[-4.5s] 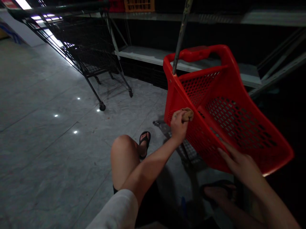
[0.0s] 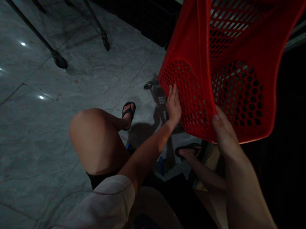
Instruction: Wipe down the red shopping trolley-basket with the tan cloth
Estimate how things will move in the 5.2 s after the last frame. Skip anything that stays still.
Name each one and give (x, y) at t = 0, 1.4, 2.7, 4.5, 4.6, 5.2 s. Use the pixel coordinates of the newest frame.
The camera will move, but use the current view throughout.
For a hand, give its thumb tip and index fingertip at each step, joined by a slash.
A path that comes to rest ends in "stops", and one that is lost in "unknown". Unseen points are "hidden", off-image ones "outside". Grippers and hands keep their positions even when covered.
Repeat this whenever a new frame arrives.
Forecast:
red shopping trolley-basket: hidden (222, 69) (227, 58) (229, 62) (225, 66) (224, 65)
tan cloth: hidden hidden (165, 88) (154, 55) (166, 59) (151, 91)
left hand: (179, 91)/(176, 80) (156, 71)/(153, 67) (173, 91)/(170, 79) (167, 58)/(165, 37) (177, 64)/(183, 37) (144, 93)/(138, 85)

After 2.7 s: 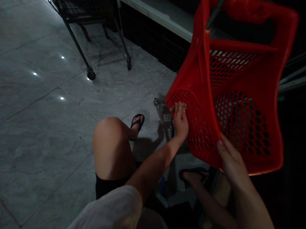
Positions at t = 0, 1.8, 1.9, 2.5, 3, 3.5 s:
red shopping trolley-basket: (232, 92) (233, 96) (231, 98) stops
tan cloth: (176, 107) (171, 82) (181, 86) (162, 108) (168, 118) (163, 98)
left hand: (183, 111)/(181, 101) (181, 86)/(182, 71) (189, 91)/(195, 74) (157, 109)/(152, 102) (176, 124)/(178, 116) (165, 97)/(162, 92)
right hand: (217, 139)/(213, 130) (217, 136)/(203, 125) (216, 134)/(202, 125) (224, 143)/(211, 134) (213, 135)/(207, 129) (212, 132)/(206, 127)

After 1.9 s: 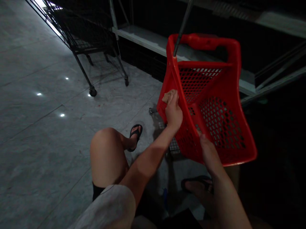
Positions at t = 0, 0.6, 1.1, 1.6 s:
tan cloth: (168, 97) (157, 116) (163, 126) (157, 107)
left hand: (175, 100)/(177, 87) (152, 117)/(147, 111) (171, 130)/(172, 123) (158, 106)/(156, 103)
right hand: (200, 133)/(190, 127) (208, 140)/(199, 135) (198, 134)/(195, 131) (196, 132)/(194, 129)

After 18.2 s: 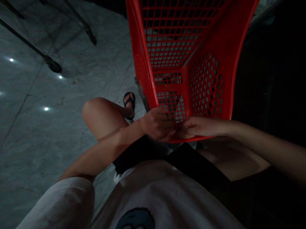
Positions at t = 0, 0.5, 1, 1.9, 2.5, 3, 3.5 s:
red shopping trolley-basket: (184, 67) (187, 66) (186, 64) (186, 60) (188, 51) (178, 60) (180, 56)
tan cloth: hidden (187, 113) (188, 123) (192, 122) (203, 110) (204, 98) (206, 69)
right hand: (183, 136)/(185, 139) (188, 118)/(187, 122) (189, 127)/(190, 130) (193, 121)/(182, 118) (220, 106)/(204, 106) (224, 71)/(209, 69) (222, 76)/(204, 77)

